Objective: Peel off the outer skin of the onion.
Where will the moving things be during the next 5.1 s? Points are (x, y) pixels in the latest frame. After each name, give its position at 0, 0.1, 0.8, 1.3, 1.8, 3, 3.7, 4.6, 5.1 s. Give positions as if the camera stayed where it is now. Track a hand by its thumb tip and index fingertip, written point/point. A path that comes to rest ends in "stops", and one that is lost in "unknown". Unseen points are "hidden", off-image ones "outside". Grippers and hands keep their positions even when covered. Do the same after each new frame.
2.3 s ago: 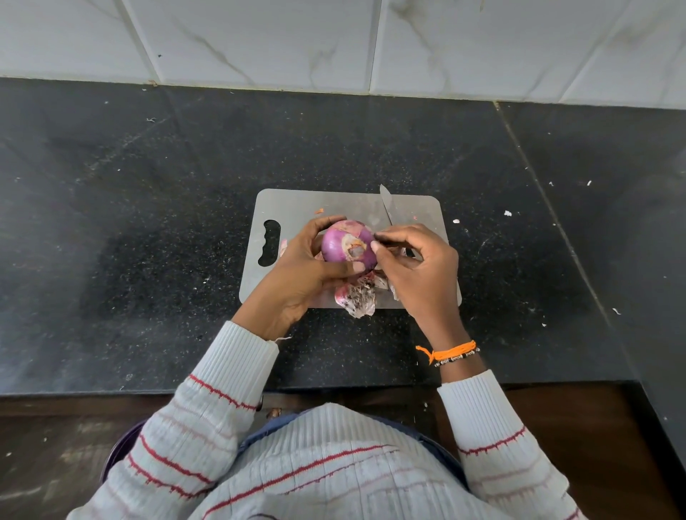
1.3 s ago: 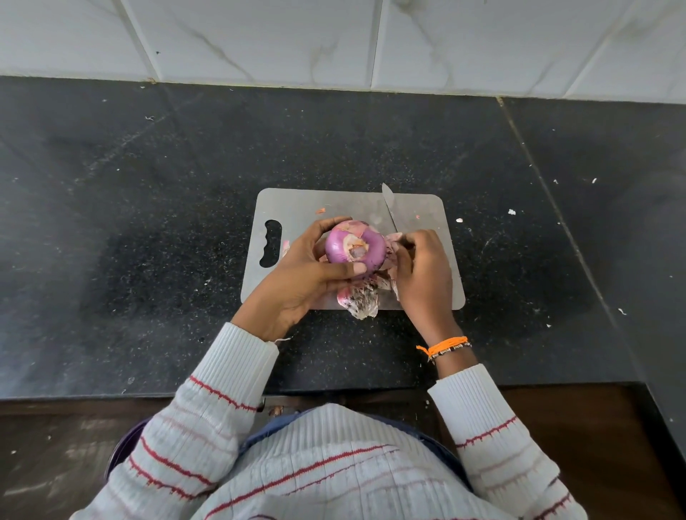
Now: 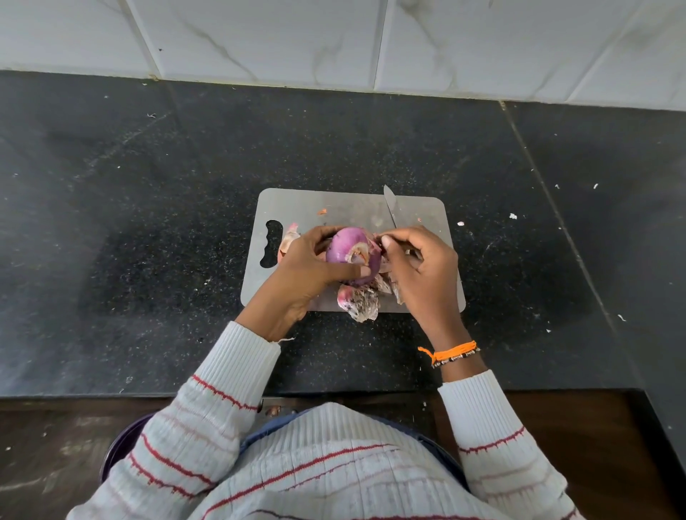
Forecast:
red onion: (354, 253) (353, 252) (358, 247) (356, 251) (358, 253) (371, 264) (364, 244) (364, 252) (361, 253)
left hand: (370, 274)/(352, 234) (370, 273)/(352, 233) (368, 273)/(355, 225) (371, 271)/(353, 228) (372, 273)/(353, 232) (380, 293)/(370, 237) (376, 270)/(364, 218) (378, 279)/(365, 226) (378, 280)/(361, 226)
right hand: (386, 239)/(381, 235) (376, 242)/(378, 236) (403, 258)/(400, 254) (379, 244)/(380, 239) (381, 248)/(381, 238) (404, 249)/(405, 245) (411, 251)/(409, 248) (396, 242)/(392, 240) (389, 244)/(390, 240)

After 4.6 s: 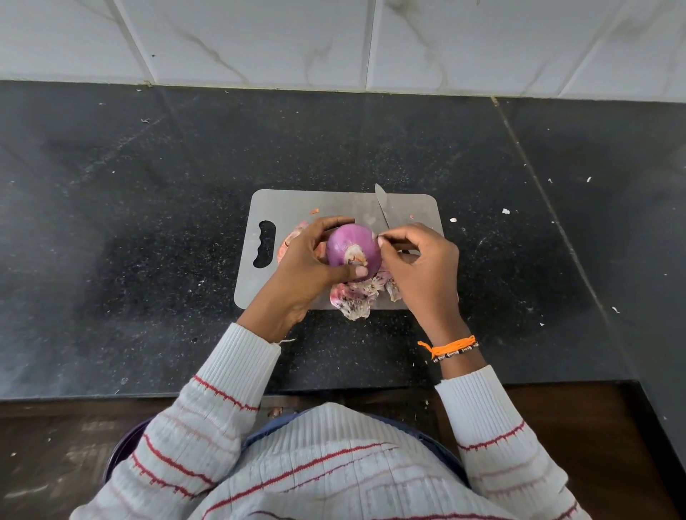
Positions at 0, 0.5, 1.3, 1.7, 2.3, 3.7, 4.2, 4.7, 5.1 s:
red onion: (354, 250) (350, 250) (349, 256) (352, 249) (342, 238) (334, 245) (353, 252) stops
left hand: (368, 275)/(354, 223) (368, 276)/(351, 224) (368, 279)/(350, 228) (360, 265)/(349, 221) (326, 222)/(345, 235) (317, 215)/(359, 257) (333, 226)/(370, 242) (352, 238)/(358, 238) (348, 235)/(363, 245)
right hand: (385, 239)/(381, 237) (378, 241)/(379, 237) (376, 243)/(377, 242) (392, 253)/(394, 252) (401, 248)/(390, 227) (360, 257)/(365, 229) (348, 279)/(368, 229) (356, 247)/(373, 234) (387, 243)/(391, 250)

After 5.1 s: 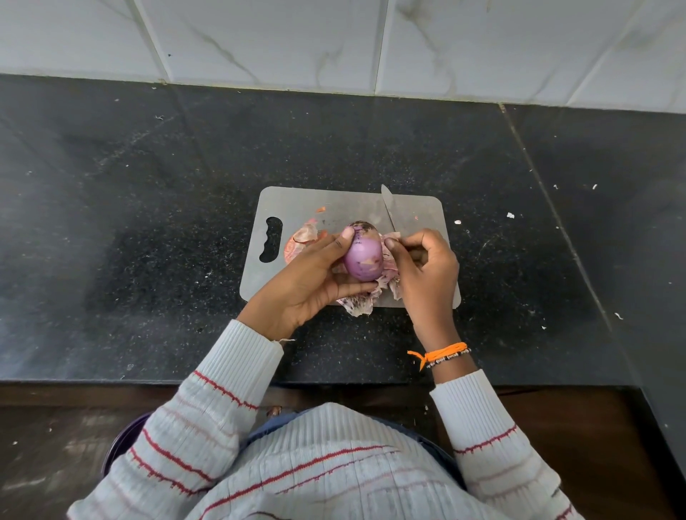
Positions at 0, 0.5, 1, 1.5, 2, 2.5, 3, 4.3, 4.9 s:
red onion: (362, 251) (361, 248) (363, 251) (357, 244) (351, 246) (351, 248) (349, 249) (354, 250) (350, 244)
left hand: (353, 231)/(368, 242) (355, 221)/(367, 237) (356, 222)/(366, 237) (346, 216)/(358, 236) (346, 218)/(355, 234) (344, 221)/(354, 237) (341, 220)/(357, 243) (341, 218)/(370, 248) (327, 216)/(368, 241)
right hand: (391, 241)/(395, 247) (373, 240)/(377, 231) (387, 242)/(385, 239) (390, 256)/(391, 251) (364, 245)/(369, 233) (367, 241)/(369, 224) (382, 247)/(379, 241) (392, 259)/(383, 244) (368, 264)/(375, 238)

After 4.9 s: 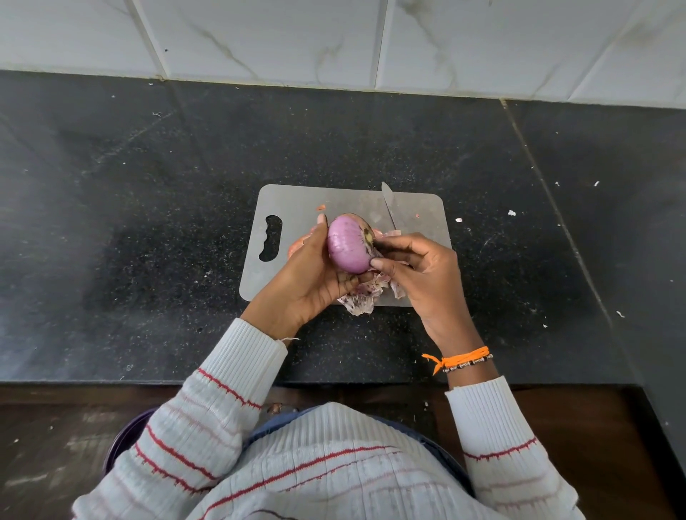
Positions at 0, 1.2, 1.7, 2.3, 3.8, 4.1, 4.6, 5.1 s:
red onion: (350, 243) (354, 249) (357, 243) (359, 248) (358, 245) (366, 245) (366, 243) (365, 250)
left hand: (327, 215)/(369, 240) (334, 213)/(375, 249) (375, 283)/(371, 216) (375, 280)/(372, 220) (380, 269)/(365, 224) (390, 275)/(378, 223) (388, 271)/(375, 223) (386, 279)/(372, 226)
right hand: (369, 264)/(377, 237) (363, 248)/(369, 224) (362, 244)/(367, 219) (379, 238)/(369, 223) (396, 229)/(391, 254) (380, 238)/(388, 240) (379, 236)/(380, 232) (384, 233)/(379, 237)

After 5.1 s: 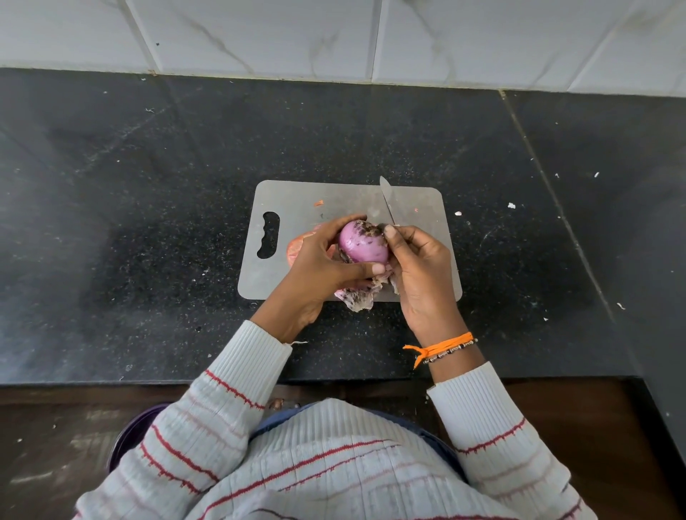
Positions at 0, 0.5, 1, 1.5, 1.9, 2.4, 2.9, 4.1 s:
red onion: (363, 246) (362, 244) (359, 247) (356, 243) (354, 241) (351, 235) stops
left hand: (385, 275)/(371, 221) (381, 275)/(369, 220) (377, 277)/(365, 222) (373, 277)/(359, 219) (373, 273)/(356, 217) (384, 264)/(348, 209) stops
right hand: (383, 228)/(378, 232) (379, 234)/(377, 229) (381, 241)/(375, 227) (382, 240)/(383, 230) (410, 251)/(392, 251) (371, 244)/(378, 231) (374, 243)/(380, 229) (384, 236)/(386, 234)

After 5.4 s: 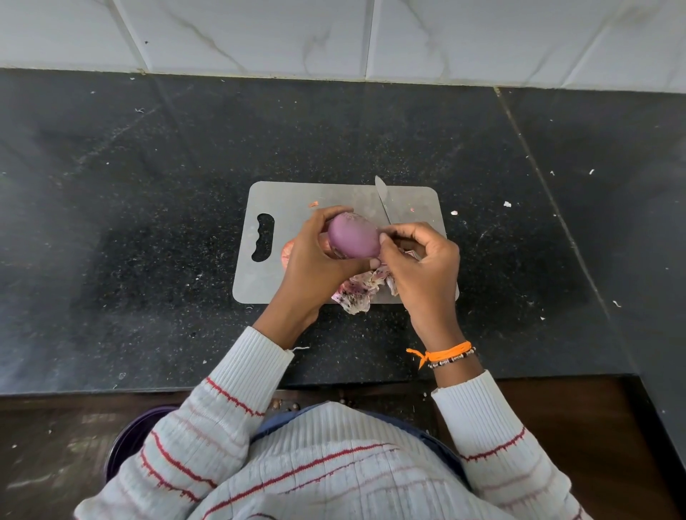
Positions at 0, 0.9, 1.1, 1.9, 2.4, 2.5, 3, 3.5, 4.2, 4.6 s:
red onion: (354, 237) (351, 239) (351, 238) (353, 237) (347, 232) (351, 234) (366, 248) (359, 241) (370, 241) (374, 246)
left hand: (379, 268)/(350, 215) (376, 270)/(349, 218) (376, 269)/(349, 218) (378, 268)/(351, 213) (371, 265)/(341, 208) (373, 268)/(344, 209) (381, 288)/(365, 221) (369, 276)/(360, 215) (382, 261)/(368, 206) (353, 227)/(364, 211)
right hand: (385, 239)/(382, 229) (404, 231)/(390, 251) (386, 238)/(384, 229) (388, 238)/(369, 239) (402, 237)/(387, 220) (397, 230)/(381, 217) (381, 227)/(379, 227) (352, 263)/(366, 216) (358, 273)/(387, 210) (350, 272)/(386, 216)

